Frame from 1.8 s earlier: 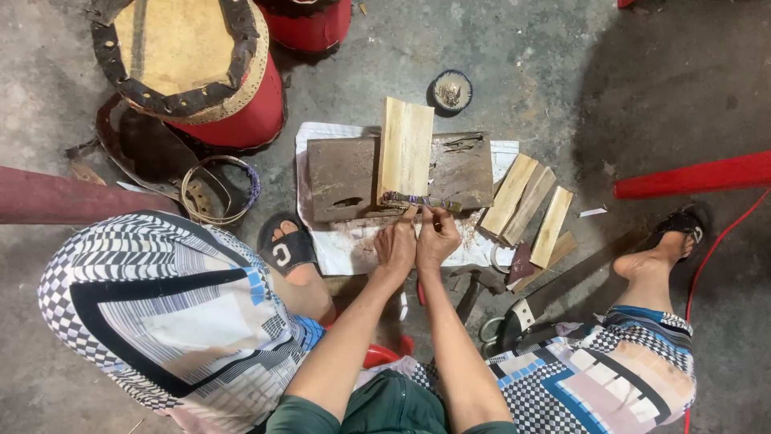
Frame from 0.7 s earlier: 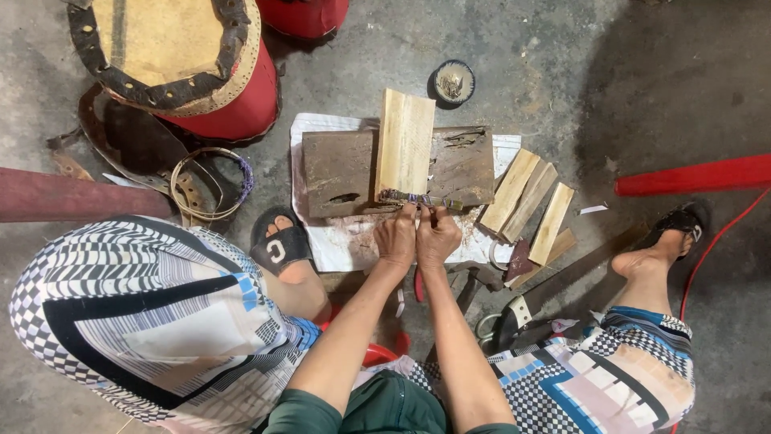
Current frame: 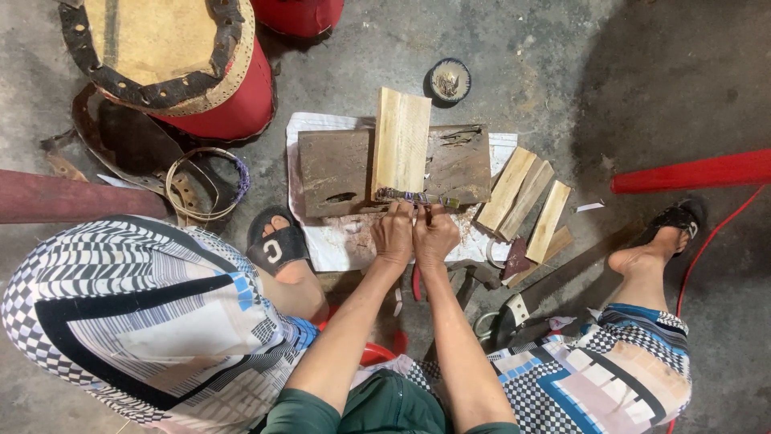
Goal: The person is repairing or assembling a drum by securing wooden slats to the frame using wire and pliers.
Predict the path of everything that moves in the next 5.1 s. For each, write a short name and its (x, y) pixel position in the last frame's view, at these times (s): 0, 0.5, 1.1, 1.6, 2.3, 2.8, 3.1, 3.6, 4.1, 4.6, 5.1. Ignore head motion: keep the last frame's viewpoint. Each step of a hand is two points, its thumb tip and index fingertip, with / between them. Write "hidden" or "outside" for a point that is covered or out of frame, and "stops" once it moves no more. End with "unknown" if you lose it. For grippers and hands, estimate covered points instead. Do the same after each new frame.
right hand: (420, 207)/(425, 213) (421, 211)/(423, 217) (419, 209)/(420, 219) (417, 209)/(421, 216) (423, 207)/(424, 209) (472, 273)/(484, 280) (462, 289)/(478, 293) (478, 267)/(499, 273) (442, 207)/(442, 194) (440, 202)/(436, 204) (435, 207)/(436, 195)

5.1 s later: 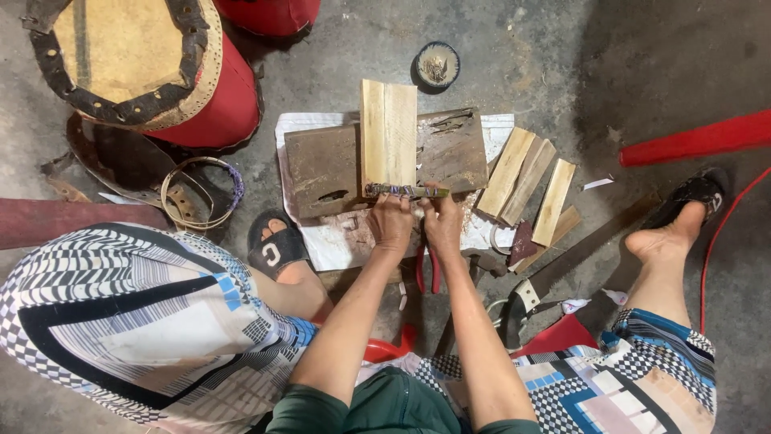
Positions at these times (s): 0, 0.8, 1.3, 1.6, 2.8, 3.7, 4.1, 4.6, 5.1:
red-handled pliers: (426, 254) (426, 254) (423, 251) (429, 251) (410, 208) (421, 217) stops
right hand: (425, 198)/(425, 185) (487, 267)/(505, 275) (416, 264)/(434, 251) (428, 260)/(431, 241) (412, 230)/(424, 201) (422, 251)/(435, 222) (419, 241)/(430, 212) (418, 232)/(429, 200) (418, 235)/(433, 208)

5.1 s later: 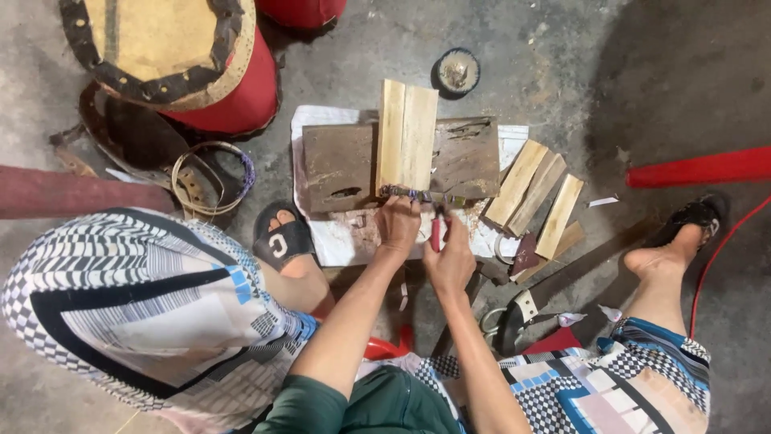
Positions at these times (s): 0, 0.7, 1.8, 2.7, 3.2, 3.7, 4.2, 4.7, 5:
left hand: (417, 203)/(414, 211) (419, 202)/(415, 208) (420, 202)/(417, 206) (417, 202)/(414, 208) (414, 207)/(418, 201) (411, 224)/(423, 200) stops

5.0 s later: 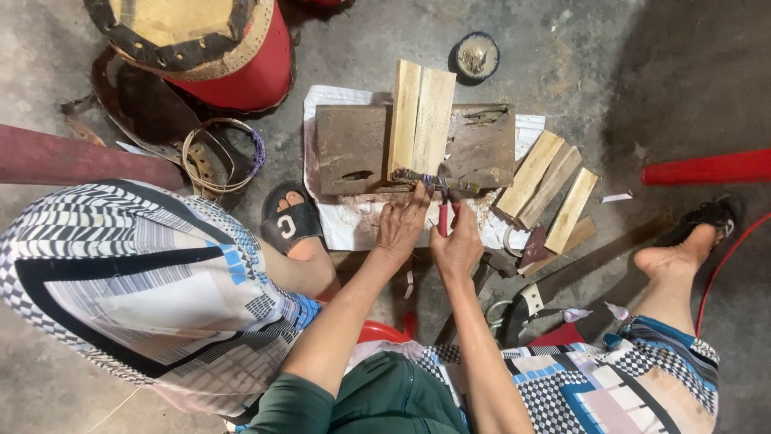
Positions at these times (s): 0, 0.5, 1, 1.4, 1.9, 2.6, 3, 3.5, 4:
red-handled pliers: (446, 203) (449, 208) (447, 207) (447, 201) (451, 205) (464, 203) (458, 201) (439, 202) (463, 198)
right hand: (437, 227)/(453, 205) (439, 222)/(454, 203) (440, 229)/(456, 204) (441, 225)/(451, 209) (443, 223)/(454, 205) (454, 220)/(467, 203) (448, 220)/(465, 201) (437, 230)/(448, 213) (450, 223)/(467, 204)

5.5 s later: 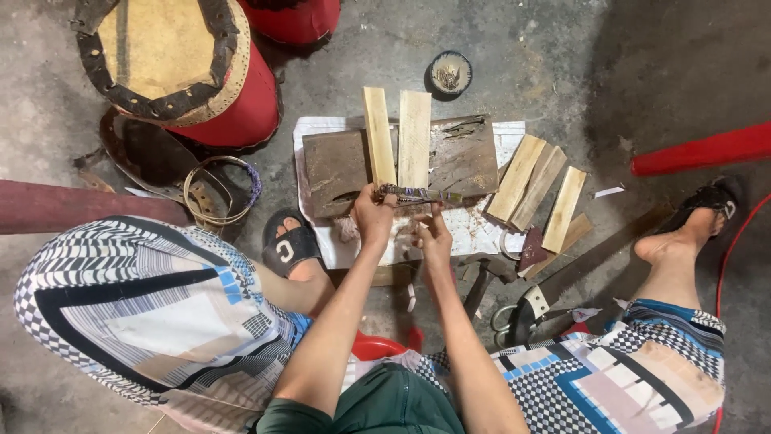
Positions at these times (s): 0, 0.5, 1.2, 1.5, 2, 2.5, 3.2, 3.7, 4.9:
wooden slats attached to a wrapped bamboo hoop: (402, 153) (401, 152) (400, 153) (403, 150) (402, 150) (405, 151) (424, 165) (451, 193) (462, 221)
left hand: (397, 198)/(388, 191) (395, 200)/(384, 191) (395, 204)/(388, 192) (396, 200)/(388, 190) (353, 191)/(329, 206) (362, 146)/(344, 121) (363, 148)/(345, 123) (408, 186)/(413, 129) (462, 206)/(444, 188)
right hand: (417, 231)/(433, 202) (411, 228)/(425, 202) (410, 221)/(423, 206) (438, 246)/(454, 219) (499, 172)/(498, 168) (423, 88)/(432, 94) (453, 106)/(466, 115) (470, 179)/(460, 189) (510, 233)/(474, 221)

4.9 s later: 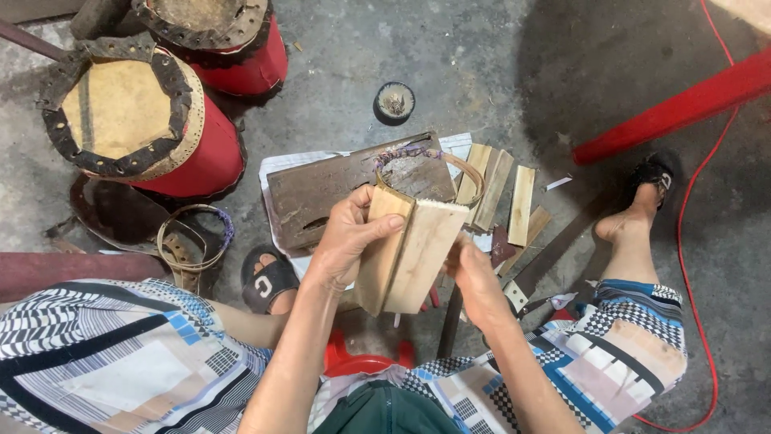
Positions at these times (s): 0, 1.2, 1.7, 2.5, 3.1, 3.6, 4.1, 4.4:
wooden slats attached to a wrapped bamboo hoop: (414, 235) (428, 231) (417, 228) (416, 222) (410, 213) (415, 190) (391, 166) (364, 165)
left hand: (409, 220)/(392, 207) (424, 214)/(401, 195) (407, 225)/(383, 170) (409, 229)/(379, 173) (415, 202)/(352, 136) (396, 216)/(377, 181) (391, 202)/(351, 155) (361, 193)/(345, 183)
right hand: (463, 239)/(433, 234) (443, 228)/(444, 208) (511, 202)/(543, 169) (513, 215)/(488, 182) (417, 220)/(421, 208) (412, 223)/(412, 217) (403, 195)/(392, 180) (385, 197)/(367, 182)

